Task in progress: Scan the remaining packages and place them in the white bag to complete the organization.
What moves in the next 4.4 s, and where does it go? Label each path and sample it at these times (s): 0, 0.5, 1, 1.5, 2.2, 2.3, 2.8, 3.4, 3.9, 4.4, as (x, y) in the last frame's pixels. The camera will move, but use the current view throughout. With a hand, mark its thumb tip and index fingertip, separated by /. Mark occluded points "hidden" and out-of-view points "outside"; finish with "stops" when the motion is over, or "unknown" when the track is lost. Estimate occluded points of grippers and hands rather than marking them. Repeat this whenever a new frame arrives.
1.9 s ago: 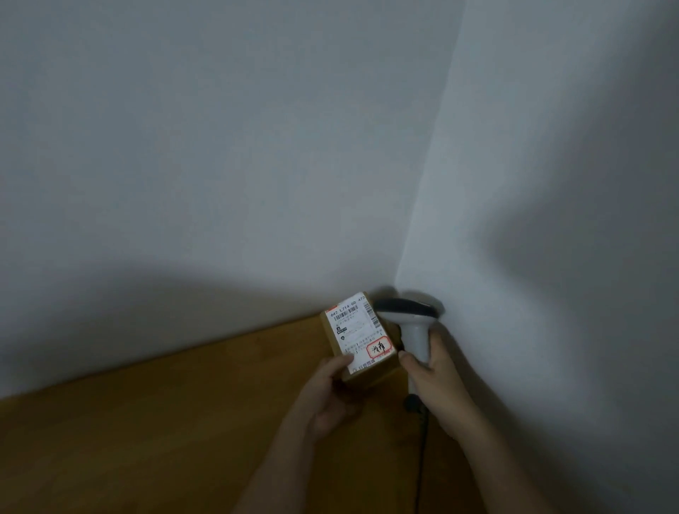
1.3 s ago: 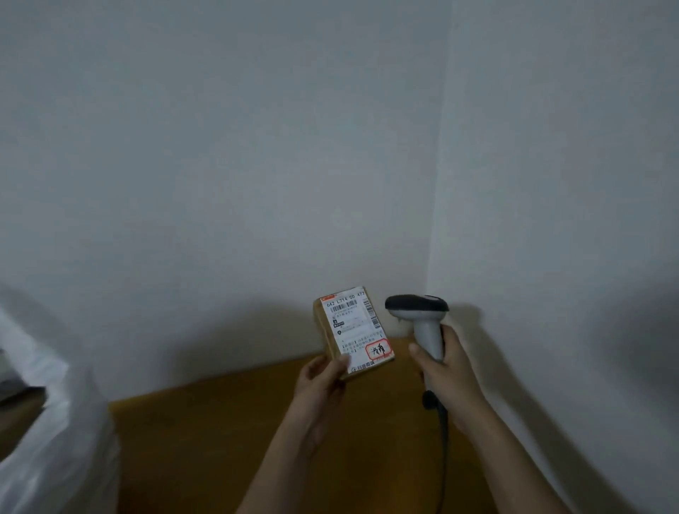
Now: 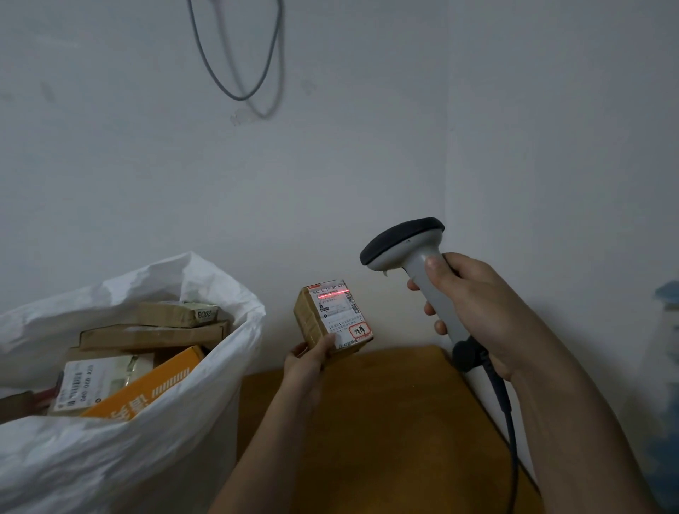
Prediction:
small cardboard box with white label: (333, 317) (320, 329) (340, 335) (330, 346) (48, 303) outside outside stops
gray and black corded barcode scanner: (420, 264) (398, 271) (431, 266) (423, 289) (264, 287) (240, 298) (252, 336) (202, 297) (238, 286) (184, 283)
large white woven bag: (122, 413) (122, 413) (122, 413) (122, 413) (122, 413) (122, 413) (19, 473) outside (22, 432) (23, 433)
left hand: (338, 338)/(316, 342) (325, 345)/(303, 354) (341, 343)/(317, 356) (329, 362)/(299, 368) (72, 324)/(42, 322) (28, 333)/outside (10, 360)/(2, 323) (74, 320)/(86, 314) (184, 333)/(187, 326) (160, 325)/(157, 318)
right hand: (429, 255)/(411, 275) (406, 259)/(391, 280) (438, 252)/(423, 279) (433, 272)/(412, 305) (223, 320)/(236, 317) (200, 336)/(215, 324) (196, 357)/(254, 336) (154, 337)/(193, 300) (194, 324)/(227, 290) (133, 338)/(171, 290)

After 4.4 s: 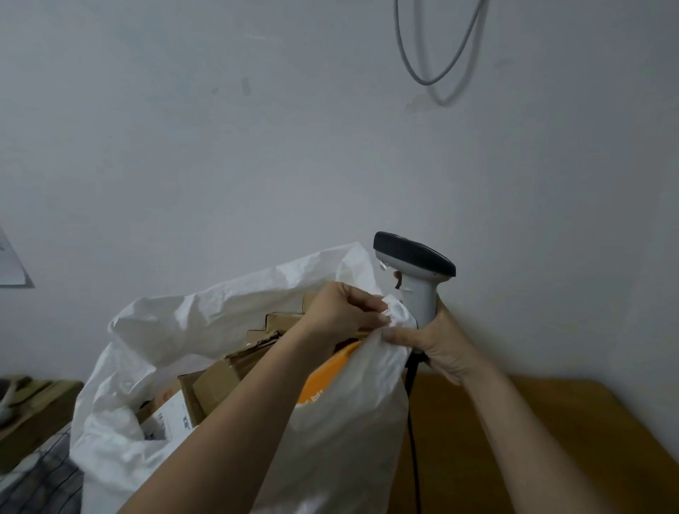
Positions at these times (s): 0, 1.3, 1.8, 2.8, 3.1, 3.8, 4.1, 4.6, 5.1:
gray and black corded barcode scanner: (417, 281) (346, 271) (353, 272) (391, 174) (387, 181) (417, 195) (398, 223) (369, 231) (277, 311)
large white woven bag: (276, 413) (301, 418) (316, 414) (298, 359) (305, 359) (314, 365) (318, 385) (303, 385) (310, 390)
left hand: (382, 322)/(385, 315) (123, 304)/(124, 322) (175, 312)/(171, 320) (123, 257)/(130, 267) (145, 259)/(142, 271) (149, 259)/(143, 269) (160, 288)/(166, 292) (172, 314)/(167, 290) (101, 449)/(144, 395)
right hand: (377, 335)/(387, 285) (328, 311)/(354, 275) (336, 313)/(359, 278) (353, 211)/(402, 174) (353, 219)/(394, 182) (378, 225)/(420, 202) (363, 251)/(401, 230) (338, 266)/(371, 234) (248, 363)/(274, 311)

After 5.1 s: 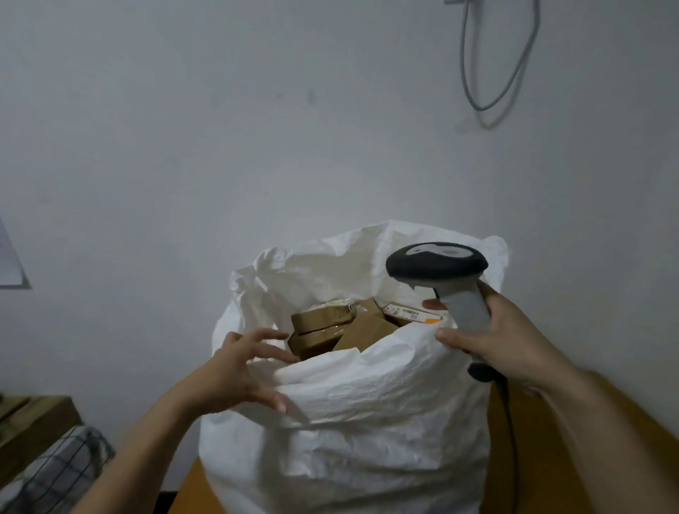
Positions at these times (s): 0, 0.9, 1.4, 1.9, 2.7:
gray and black corded barcode scanner: (451, 286) (527, 270) outside outside (597, 501)
large white woven bag: (355, 387) (360, 379) (306, 369) stops
left hand: (294, 416)/(302, 371) (296, 324)/(305, 281) (486, 287)/(497, 265) (625, 362)/(632, 353) (570, 494)/(567, 483)
right hand: (430, 331)/(438, 288) (487, 302)/(512, 273) outside outside outside/(610, 499)

